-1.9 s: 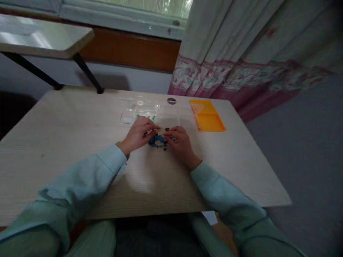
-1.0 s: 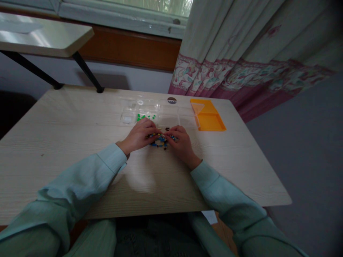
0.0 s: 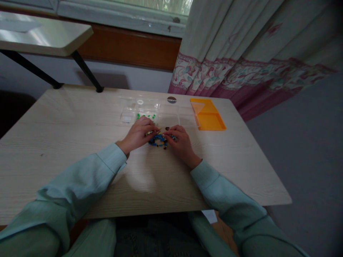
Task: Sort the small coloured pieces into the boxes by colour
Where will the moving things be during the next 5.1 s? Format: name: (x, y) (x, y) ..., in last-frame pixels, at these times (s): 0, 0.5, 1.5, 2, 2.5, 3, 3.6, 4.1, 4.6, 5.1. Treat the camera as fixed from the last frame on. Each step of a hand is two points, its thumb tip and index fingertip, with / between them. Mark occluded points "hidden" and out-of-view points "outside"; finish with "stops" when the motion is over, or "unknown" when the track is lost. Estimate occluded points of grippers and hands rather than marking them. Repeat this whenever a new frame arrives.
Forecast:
left hand: (158, 133)/(159, 132) (157, 131)/(158, 130) (157, 130)/(157, 129) (151, 123)/(151, 121) (146, 119)/(146, 118) (147, 128)/(147, 127) (146, 128)/(147, 127) (145, 132)/(150, 128) (145, 131)/(148, 128) (146, 131)/(146, 130)
right hand: (165, 134)/(162, 134) (162, 141)/(158, 139) (161, 142)/(158, 142) (163, 137)/(162, 136) (163, 136)/(161, 136) (165, 137)/(164, 136) (168, 136)/(166, 135) stops

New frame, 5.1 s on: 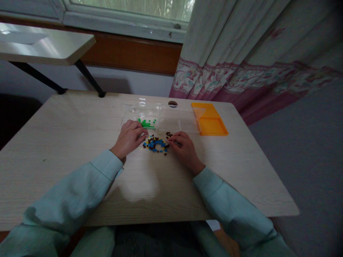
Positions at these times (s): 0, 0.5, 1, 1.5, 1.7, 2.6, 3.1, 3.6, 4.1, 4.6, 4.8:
small white piece: (148, 136) (148, 134) (144, 122) hidden hidden hidden hidden hidden hidden hidden hidden
left hand: (146, 135)/(147, 134) (148, 135)/(147, 135) (143, 124)/(142, 124) (141, 122)/(140, 123) (140, 122)/(140, 123) (161, 144)/(161, 138) (161, 144)/(160, 141) (157, 138)/(156, 136) (143, 123)/(142, 122) (140, 121)/(139, 121) (139, 120)/(139, 119)
right hand: (169, 141)/(167, 141) (169, 141)/(167, 141) (169, 141)/(167, 141) (168, 141)/(167, 141) (169, 141)/(167, 141) (165, 140)/(165, 142) (163, 142)/(163, 145) (170, 138)/(166, 138) (177, 144)/(174, 145) stops

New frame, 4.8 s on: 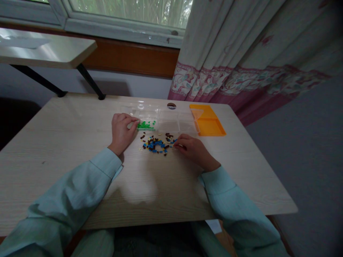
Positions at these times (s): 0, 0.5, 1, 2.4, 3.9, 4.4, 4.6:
left hand: (138, 121)/(139, 121) (138, 122)/(141, 118) (139, 121)/(141, 118) (160, 147)/(160, 143) (145, 126)/(143, 126) (143, 125)/(141, 125) (142, 124)/(141, 125)
right hand: (176, 146)/(174, 148) (176, 144)/(174, 145) (176, 145)/(173, 145) (163, 145)/(164, 146) (177, 137)/(172, 136) (172, 143)/(170, 143) (172, 144)/(170, 143)

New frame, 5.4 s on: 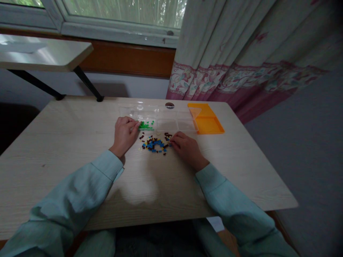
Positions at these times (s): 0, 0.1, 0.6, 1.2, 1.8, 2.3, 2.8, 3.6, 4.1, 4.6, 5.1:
small white piece: hidden hidden hidden hidden (162, 145) (158, 142) (141, 124) stops
left hand: (140, 124)/(140, 125) (140, 124)/(140, 124) (139, 124)/(142, 122) (151, 136)/(154, 132) (159, 147)/(160, 145) (157, 144)/(156, 142) (141, 125)/(140, 127) stops
right hand: (172, 142)/(170, 143) (172, 142)/(170, 143) (173, 141)/(170, 142) (170, 139)/(170, 141) (163, 145)/(164, 147) (168, 140)/(168, 142) (176, 139)/(174, 140) (175, 145)/(171, 144) stops

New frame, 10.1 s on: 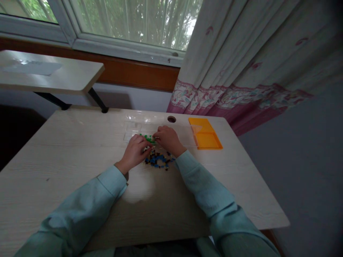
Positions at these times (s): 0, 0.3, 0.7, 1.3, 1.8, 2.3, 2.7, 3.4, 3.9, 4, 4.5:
small cream piece: hidden hidden (165, 136) (175, 140) (174, 143) (163, 149) hidden hidden hidden hidden hidden
right hand: (156, 139)/(154, 139) (156, 139)/(155, 140) (166, 135)/(166, 136) (176, 141)/(174, 141) (175, 144)/(172, 144) (165, 151)/(163, 150) (155, 161)/(153, 159) (155, 157)/(155, 157) (154, 157)/(154, 157) (154, 157)/(154, 157) (161, 151)/(160, 151)

